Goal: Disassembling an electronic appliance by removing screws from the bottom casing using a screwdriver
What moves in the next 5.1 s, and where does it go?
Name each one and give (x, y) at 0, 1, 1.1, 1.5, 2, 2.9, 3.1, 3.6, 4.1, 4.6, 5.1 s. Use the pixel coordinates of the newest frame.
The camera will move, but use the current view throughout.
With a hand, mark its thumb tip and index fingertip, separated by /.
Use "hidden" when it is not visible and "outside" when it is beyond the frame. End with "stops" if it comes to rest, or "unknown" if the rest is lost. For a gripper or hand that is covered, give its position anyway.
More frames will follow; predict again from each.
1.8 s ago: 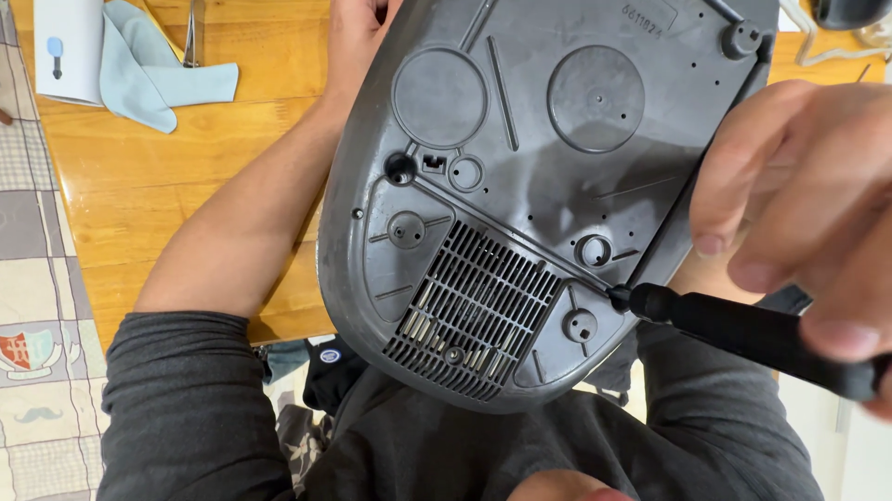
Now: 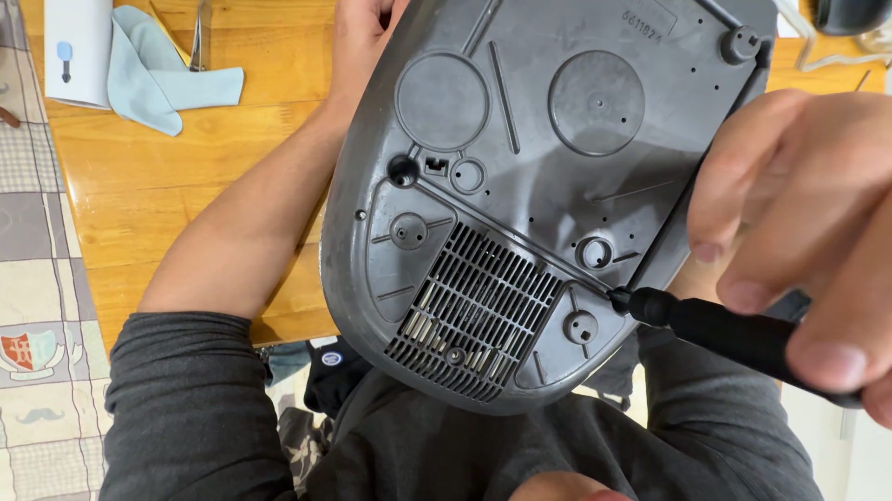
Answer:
right hand: (891, 410)/(836, 390) outside/(825, 368) (887, 412)/(829, 358) outside/(826, 362) outside/(843, 371) (890, 375)/(825, 360) outside/(822, 373) (881, 410)/(834, 347) outside/(831, 371) outside/(830, 367) outside/(834, 359)

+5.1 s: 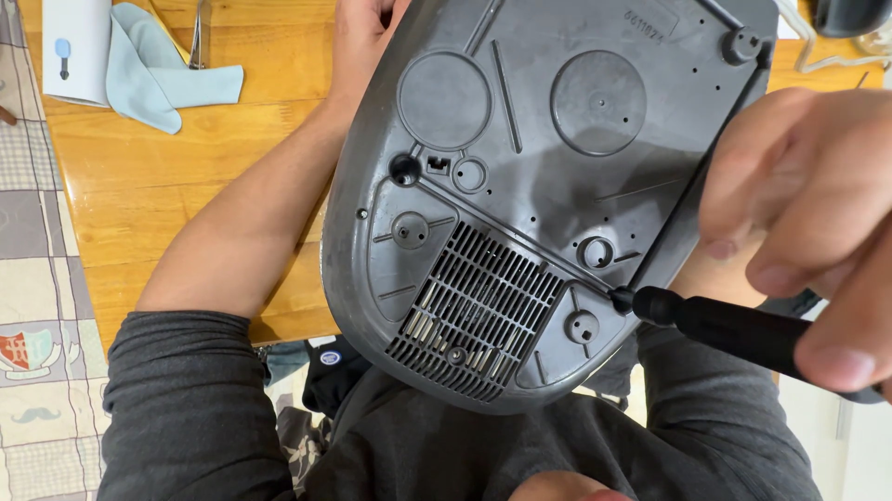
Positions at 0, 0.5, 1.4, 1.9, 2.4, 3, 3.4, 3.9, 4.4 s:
right hand: outside/(835, 357) (881, 395)/(845, 359) outside/(830, 342) (883, 385)/(838, 336) (870, 403)/(860, 358) outside/(841, 359) outside/(838, 357) outside/(842, 370) outside/(837, 367)

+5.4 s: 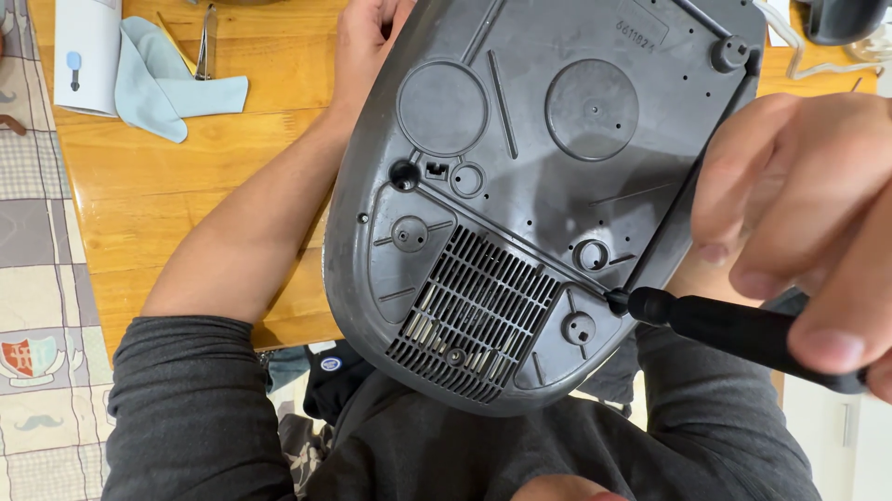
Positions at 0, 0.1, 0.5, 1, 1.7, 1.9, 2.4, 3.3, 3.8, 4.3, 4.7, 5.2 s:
right hand: (891, 391)/(838, 358) (878, 400)/(841, 348) (881, 401)/(832, 349) (873, 405)/(854, 377) (887, 394)/(828, 382) (874, 408)/(827, 330) (885, 391)/(831, 353) (877, 388)/(838, 374) (888, 385)/(839, 370) (878, 382)/(838, 365) (868, 390)/(839, 342) (876, 392)/(837, 343)

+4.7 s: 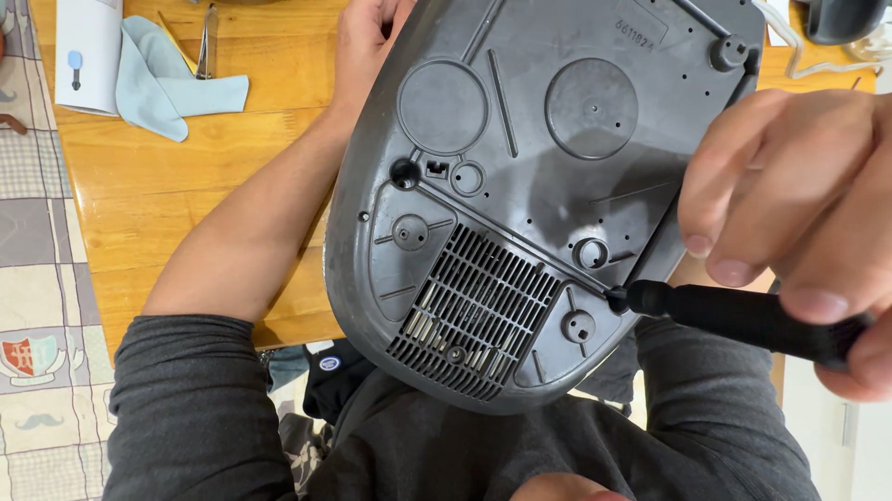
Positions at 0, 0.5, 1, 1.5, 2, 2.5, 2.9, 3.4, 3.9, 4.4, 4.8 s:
black-handled screwdriver: (733, 315) (736, 321) (732, 321) (732, 341) (731, 348) (733, 330) (734, 327) (745, 327) (749, 340) stops
right hand: (862, 388)/(833, 341) (870, 390)/(831, 342) (854, 396)/(832, 351) (841, 404)/(725, 345) (824, 393)/(720, 371) (827, 391)/(752, 342) (821, 388)/(742, 348) (816, 414)/(754, 355) (845, 417)/(743, 374) (862, 402)/(747, 347) (886, 381)/(739, 366)

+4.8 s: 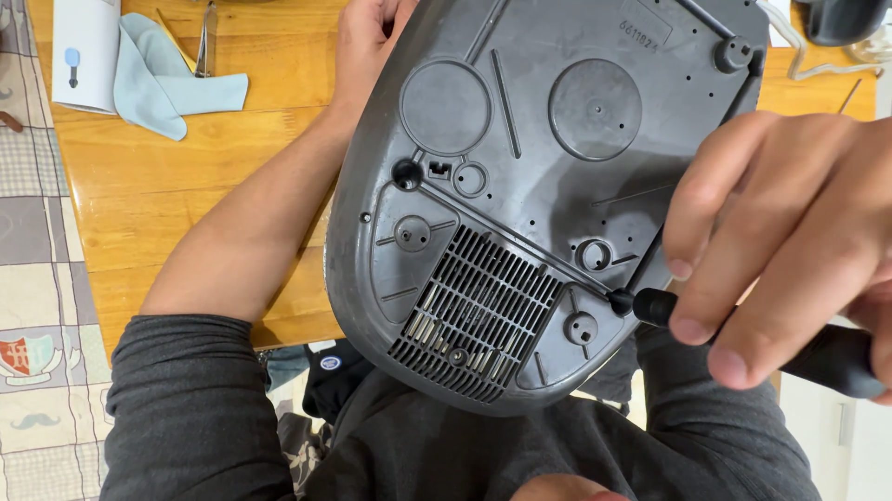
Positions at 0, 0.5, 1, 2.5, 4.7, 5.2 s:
black-handled screwdriver: (747, 335) (744, 331) (738, 328) (733, 320) (737, 13) (720, 34)
dark gray plastic appliance: (535, 193) (533, 191) (536, 192) (536, 191) (558, 204) (558, 204)
left hand: outside/(376, 37) outside/(376, 33) outside/(380, 31) (411, 0)/(376, 32) (486, 49)/(551, 24) (525, 77)/(584, 18)
right hand: (890, 383)/(740, 367) (881, 387)/(743, 350) (860, 385)/(727, 338) outside/(738, 344) (875, 97)/(859, 80) (863, 95)/(852, 86)

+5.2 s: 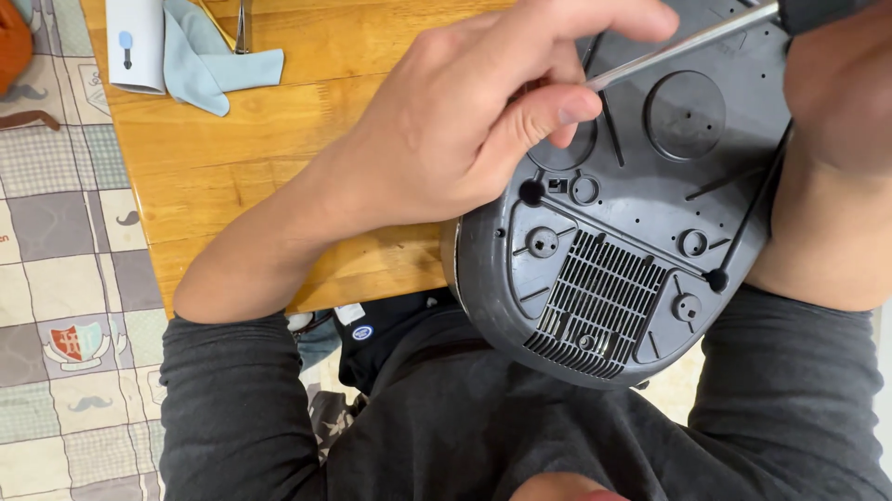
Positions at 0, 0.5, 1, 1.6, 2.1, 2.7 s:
black-handled screwdriver: (760, 14) (727, 128) (698, 154) (702, 133) (702, 134) (568, 210)
left hand: (592, 84)/(649, 26) (595, 206)/(637, 123) (590, 225)/(604, 168) (579, 233)/(580, 177) (579, 228)/(583, 164) (615, 296)/(672, 117)

